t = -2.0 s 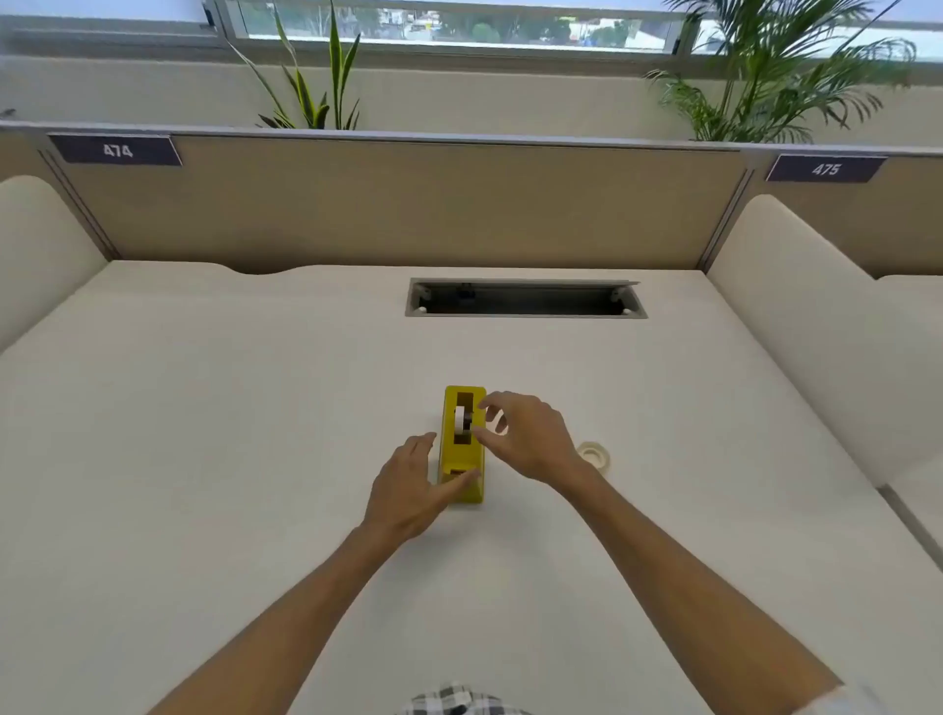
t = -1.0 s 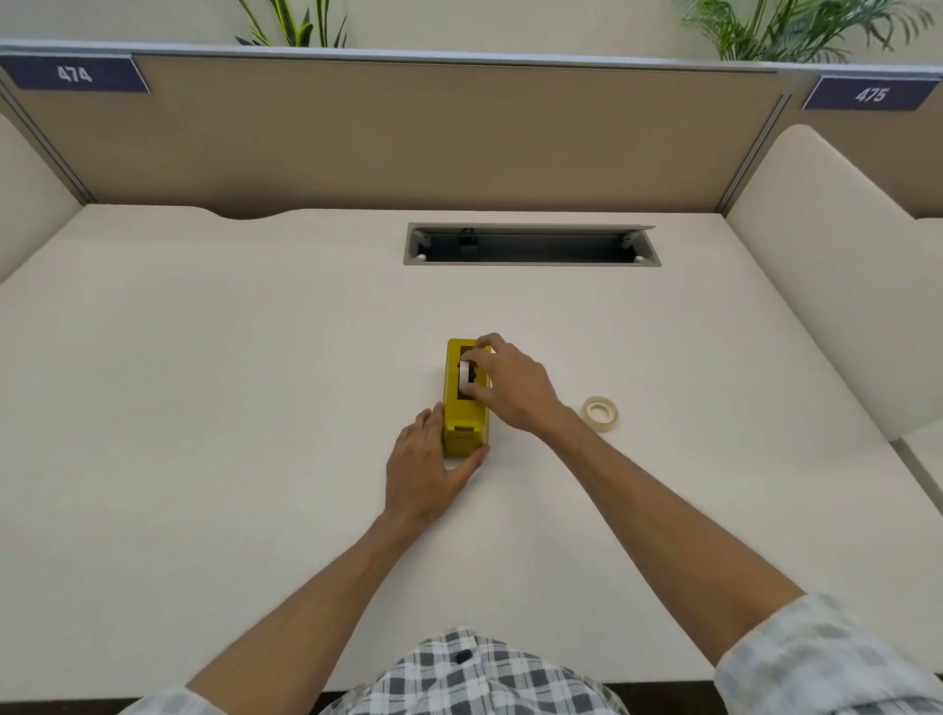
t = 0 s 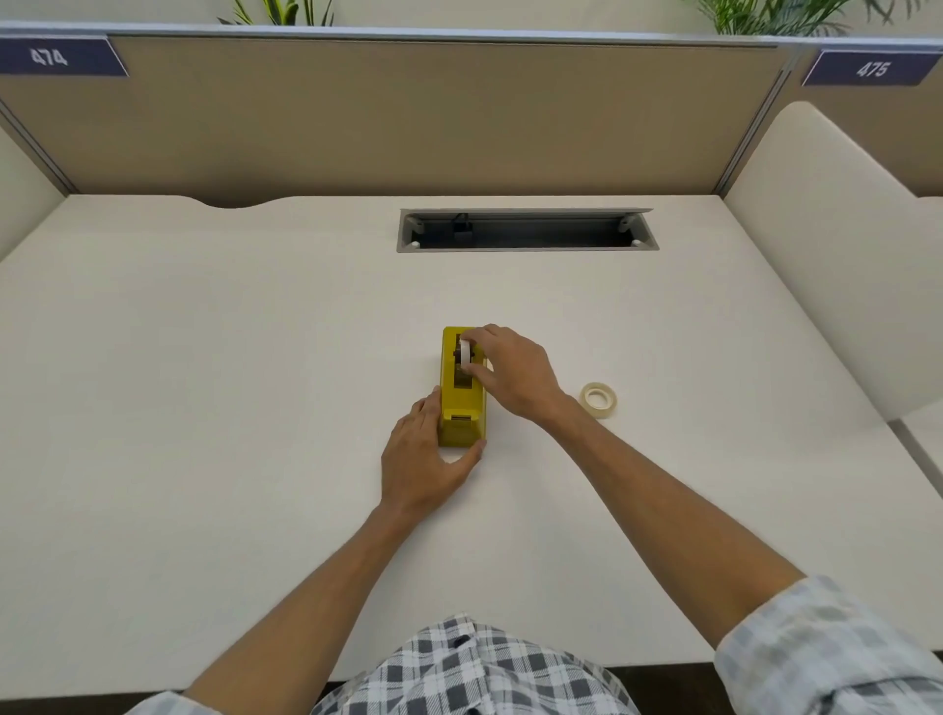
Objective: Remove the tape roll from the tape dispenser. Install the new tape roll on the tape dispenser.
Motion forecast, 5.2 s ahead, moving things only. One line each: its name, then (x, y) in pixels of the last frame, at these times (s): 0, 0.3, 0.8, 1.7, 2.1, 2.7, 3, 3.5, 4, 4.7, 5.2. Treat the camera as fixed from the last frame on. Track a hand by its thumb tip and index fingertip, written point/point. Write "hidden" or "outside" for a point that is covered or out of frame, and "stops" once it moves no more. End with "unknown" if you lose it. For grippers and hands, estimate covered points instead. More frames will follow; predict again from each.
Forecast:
white empty tape roll: (466, 352) (467, 350) (470, 374) (487, 373) (530, 398) (542, 416) stops
black dispenser spindle: (460, 354) (460, 351) (460, 373) (453, 366) (450, 371) (453, 375) (462, 378) (468, 382) (469, 385) (459, 376) (467, 376)
cream full tape roll: (597, 400) (597, 400) (597, 400) (597, 400) (597, 400) (597, 400) (597, 400) (597, 400) (597, 400) (596, 400) (569, 374)
left hand: (482, 438)/(441, 388) (449, 436)/(436, 387) (448, 381)/(452, 355) (439, 371)/(447, 349) (442, 380)/(445, 353) (444, 385)/(446, 358) (454, 391)/(456, 361) (465, 401)/(457, 354) (469, 405)/(466, 373) (451, 392)/(460, 359) (458, 390)/(459, 359)
right hand: (466, 363)/(466, 334) (466, 363)/(468, 335) (467, 388)/(465, 355) (484, 391)/(493, 356) (521, 409)/(529, 367) (529, 422)/(549, 375) (500, 377)/(502, 362) (480, 384)/(477, 367) (490, 379)/(486, 370) (586, 413)/(599, 382) (574, 375)/(573, 360)

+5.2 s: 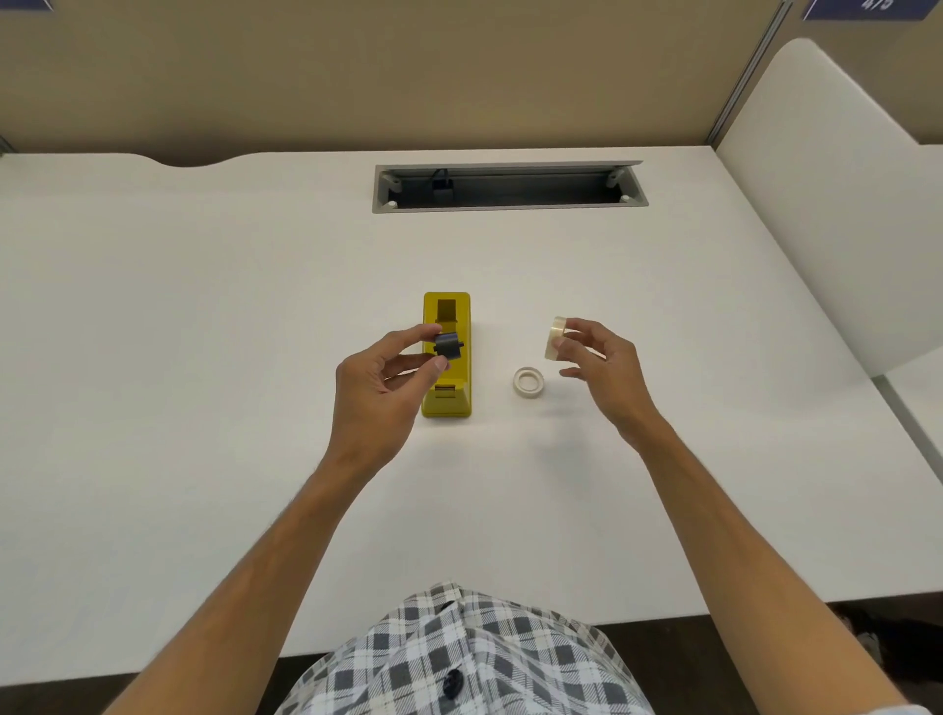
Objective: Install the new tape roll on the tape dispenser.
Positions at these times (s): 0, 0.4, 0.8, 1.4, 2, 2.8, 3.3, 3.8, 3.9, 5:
black dispenser spindle: (448, 345) (464, 344) (472, 349) (477, 353) (481, 354) (472, 356) (463, 344) (457, 325) (451, 320) (439, 315)
cream full tape roll: (556, 339) (514, 334) (490, 349) (481, 353) (491, 357) (481, 357) (469, 344) (459, 323) (455, 319) (444, 312)
left hand: (439, 360)/(439, 326) (453, 360)/(455, 327) (462, 364)/(466, 329) (467, 371)/(469, 334) (472, 376)/(475, 338) (487, 383)/(473, 323) (477, 366)/(465, 314) (462, 400)/(427, 338) (455, 406)/(432, 356) (443, 398)/(437, 380)
right hand: (561, 340)/(560, 325) (520, 335)/(516, 314) (492, 361)/(493, 320) (480, 371)/(490, 320) (466, 348)/(497, 352) (471, 355)/(494, 354) (463, 344)/(479, 344) (454, 324)/(467, 330) (449, 320)/(462, 327) (438, 315)/(451, 332)

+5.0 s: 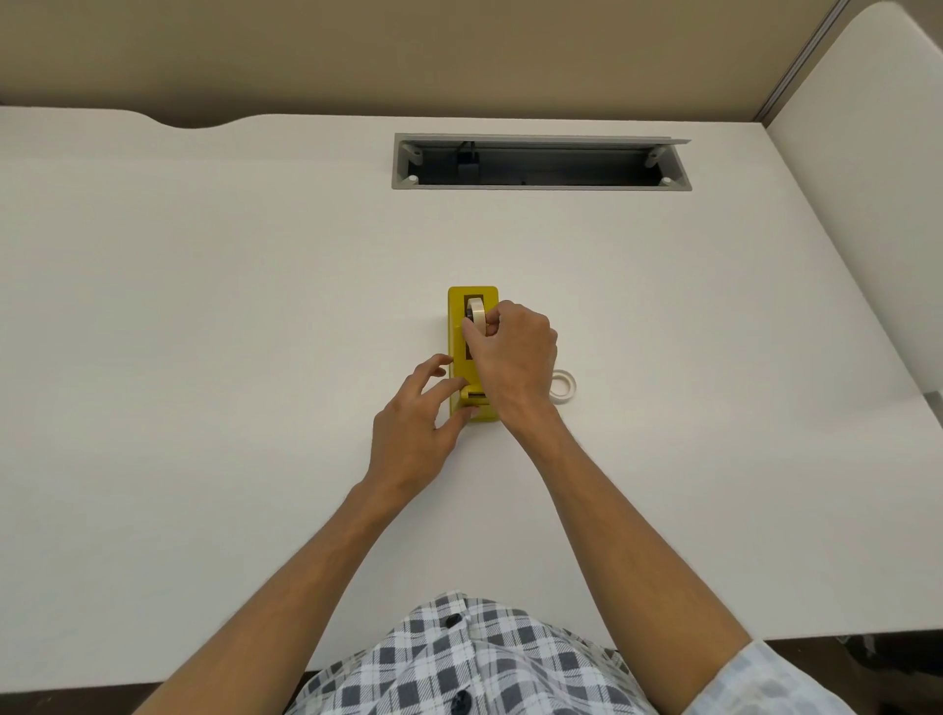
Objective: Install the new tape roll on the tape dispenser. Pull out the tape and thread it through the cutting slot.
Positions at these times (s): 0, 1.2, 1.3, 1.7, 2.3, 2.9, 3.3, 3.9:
left hand: (471, 404)/(464, 383) (474, 405)/(465, 385) (474, 404)/(464, 384) (458, 405)/(455, 358) (472, 336)/(470, 299) (469, 337)/(474, 299) (477, 344)/(481, 307) (474, 339)/(462, 283)
right hand: (469, 315)/(482, 333) (466, 320)/(474, 307) (466, 324)/(475, 309) (466, 330)/(475, 311) (483, 331)/(480, 328) (482, 326)/(480, 319) (485, 324)/(480, 312) (484, 329)/(481, 310)

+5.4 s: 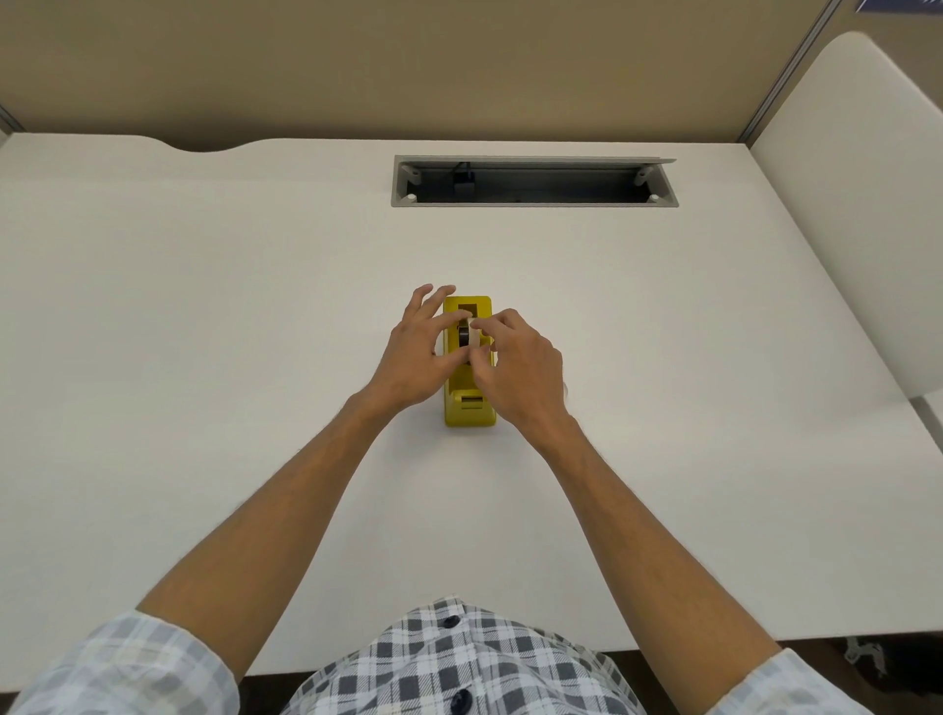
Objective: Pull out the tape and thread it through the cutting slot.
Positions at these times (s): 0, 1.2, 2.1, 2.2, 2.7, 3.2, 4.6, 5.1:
right hand: (478, 336)/(474, 319) (479, 335)/(474, 323) (478, 327)/(473, 329) (479, 327)/(474, 325) (478, 326)/(473, 323) (477, 322)/(473, 323) (486, 310)/(489, 315) (484, 320)/(485, 326)

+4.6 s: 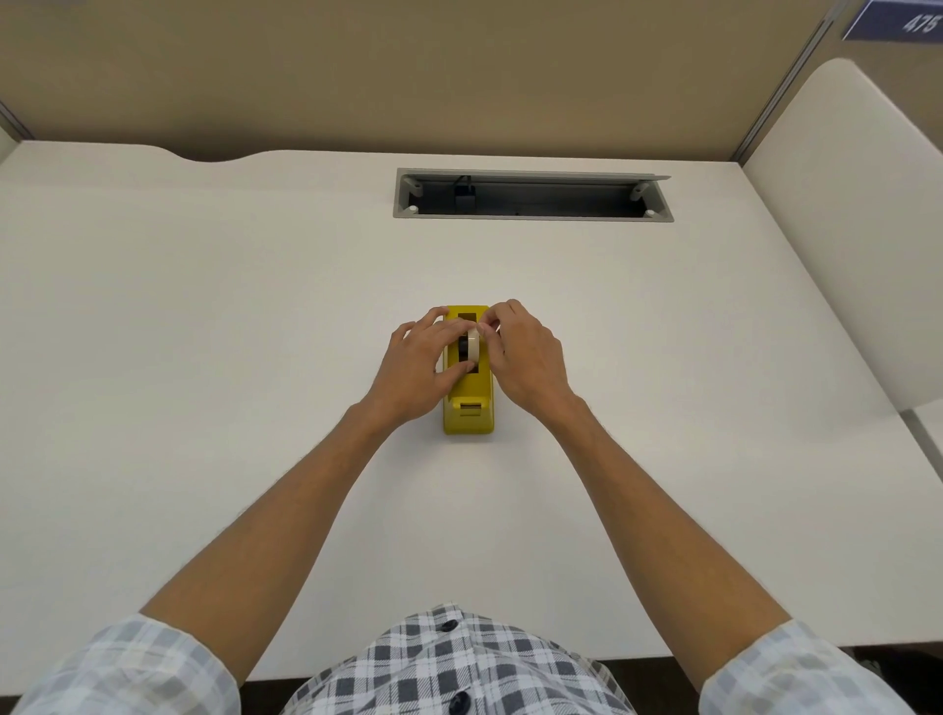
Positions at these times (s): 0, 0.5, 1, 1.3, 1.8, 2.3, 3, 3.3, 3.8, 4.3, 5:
left hand: (470, 360)/(472, 324) (474, 347)/(475, 322) (478, 352)/(476, 329) (476, 352)/(474, 325) (476, 354)/(472, 322) (474, 364)/(476, 330) (476, 363)/(474, 325) (478, 343)/(475, 327) (475, 358)/(469, 317) (465, 345)/(470, 374) (474, 356)/(473, 382)
right hand: (486, 319)/(488, 324) (483, 328)/(484, 334) (485, 344)/(486, 348) (485, 342)/(486, 345) (484, 342)/(487, 342) (488, 322)/(493, 322) (498, 308)/(498, 301) (494, 309)/(495, 307) (486, 341)/(489, 346) (484, 372)/(489, 373) (483, 371)/(488, 369)

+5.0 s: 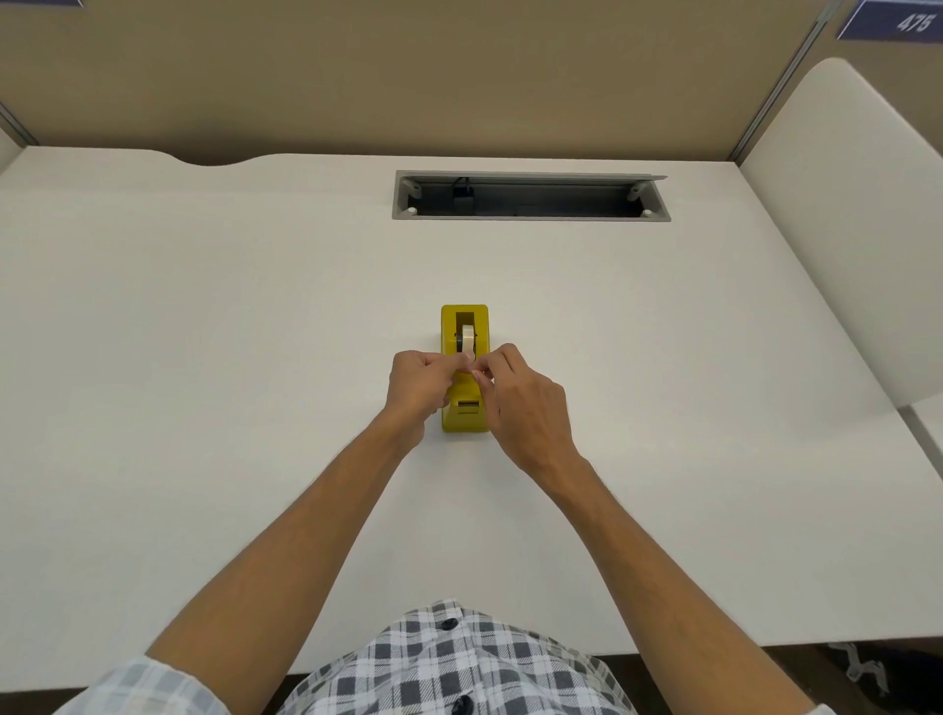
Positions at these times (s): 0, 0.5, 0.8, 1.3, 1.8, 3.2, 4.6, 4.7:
left hand: (471, 354)/(471, 380) (455, 388)/(463, 378) (467, 418)/(466, 395) stops
right hand: (480, 369)/(486, 367) (479, 369)/(483, 371) (481, 375)/(484, 374) (485, 386)/(488, 386) (484, 399)/(489, 400) (481, 418)/(486, 415) (473, 426)/(479, 423) (473, 426)/(479, 424)

